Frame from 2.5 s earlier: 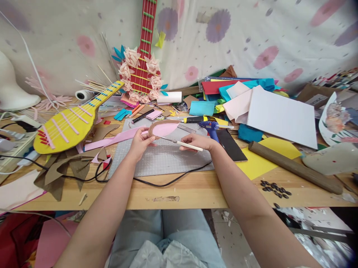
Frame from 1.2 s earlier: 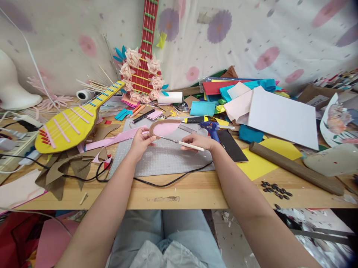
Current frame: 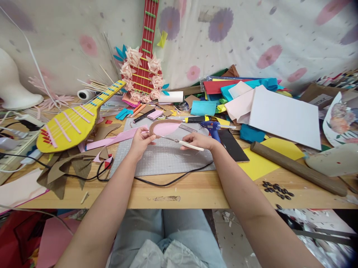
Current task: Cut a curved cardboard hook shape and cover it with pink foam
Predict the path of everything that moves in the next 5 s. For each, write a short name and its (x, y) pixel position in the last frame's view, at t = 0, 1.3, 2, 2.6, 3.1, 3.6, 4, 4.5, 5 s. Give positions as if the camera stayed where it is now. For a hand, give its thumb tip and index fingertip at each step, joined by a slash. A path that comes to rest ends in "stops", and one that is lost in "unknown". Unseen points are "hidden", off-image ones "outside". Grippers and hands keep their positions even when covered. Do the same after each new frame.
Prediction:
left hand: (157, 136)/(148, 130) (158, 136)/(148, 132) (158, 137)/(148, 133) (159, 137)/(149, 133) (159, 137)/(150, 134) (160, 137)/(151, 134) (161, 137)/(155, 134) stops

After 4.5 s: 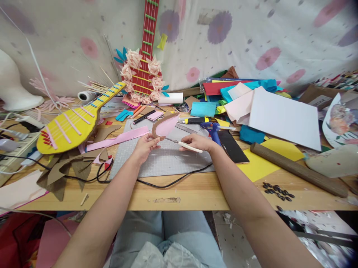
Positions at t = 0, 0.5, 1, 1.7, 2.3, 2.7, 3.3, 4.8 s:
pink foam and cardboard teardrop piece: (165, 126) (166, 126) (164, 125) (162, 124) (162, 124) (163, 124) (159, 121) (157, 120)

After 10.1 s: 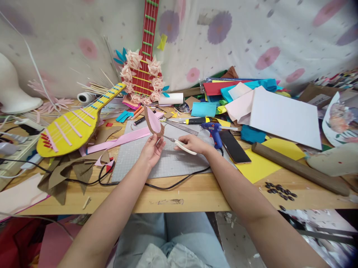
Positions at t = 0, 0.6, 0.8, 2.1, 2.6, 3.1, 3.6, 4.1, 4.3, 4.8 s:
pink foam and cardboard teardrop piece: (154, 124) (157, 125) (159, 125) (172, 137) (172, 127) (170, 126) (171, 126) (172, 126) (172, 126) (170, 129)
left hand: (156, 135)/(156, 136) (163, 136)/(160, 135) (161, 134)/(159, 135) (154, 134)/(156, 134) (159, 138)/(161, 134) (163, 144)/(164, 138) (163, 147)/(164, 140) (164, 147)/(166, 139) (164, 147)/(166, 139) (161, 140)/(161, 137)
right hand: (175, 149)/(181, 149) (179, 149)/(184, 149) (181, 150)/(186, 150) (181, 133)/(183, 131) (188, 129)/(187, 127) (179, 133)/(181, 130) (180, 133)/(183, 129) (181, 133)/(183, 129) (181, 133)/(183, 129) (180, 136)/(180, 129)

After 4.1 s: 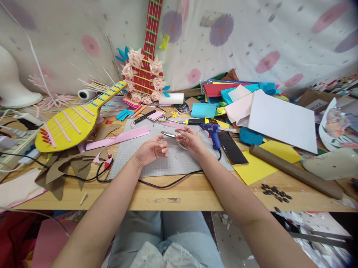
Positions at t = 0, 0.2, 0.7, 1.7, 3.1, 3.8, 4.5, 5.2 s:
pink foam and cardboard teardrop piece: (171, 125) (171, 125) (169, 129) (165, 135) (164, 135) (161, 131) (158, 134) (165, 151)
left hand: (162, 146)/(165, 138) (162, 145)/(165, 138) (160, 139)/(161, 136) (163, 139)/(161, 139) stops
right hand: (180, 132)/(183, 129) (180, 132)/(182, 129) (179, 135)/(180, 129) (175, 133)/(180, 138) (174, 136)/(177, 140) (171, 137)/(175, 141) (170, 138)/(174, 140) (175, 143)/(176, 141)

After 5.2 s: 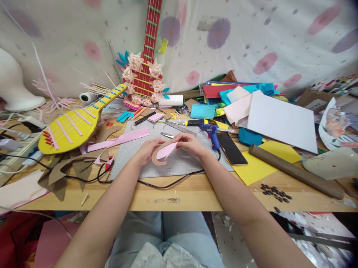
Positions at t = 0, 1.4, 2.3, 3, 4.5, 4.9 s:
pink foam and cardboard teardrop piece: (164, 152) (170, 148) (170, 144) (173, 144) (147, 139) (149, 142)
white-handled scissors: (172, 137) (172, 137) (172, 137) (172, 137) (181, 145) (177, 144)
left hand: (164, 140)/(167, 143) (168, 144)/(171, 141) (169, 142)/(171, 136) (169, 145)/(169, 142) (146, 133)/(145, 131) (148, 136)/(146, 134)
right hand: (175, 144)/(175, 142) (171, 138)/(173, 131) (171, 138)/(174, 128) (176, 133)/(178, 129) (181, 151)/(185, 150) (182, 148)/(185, 150)

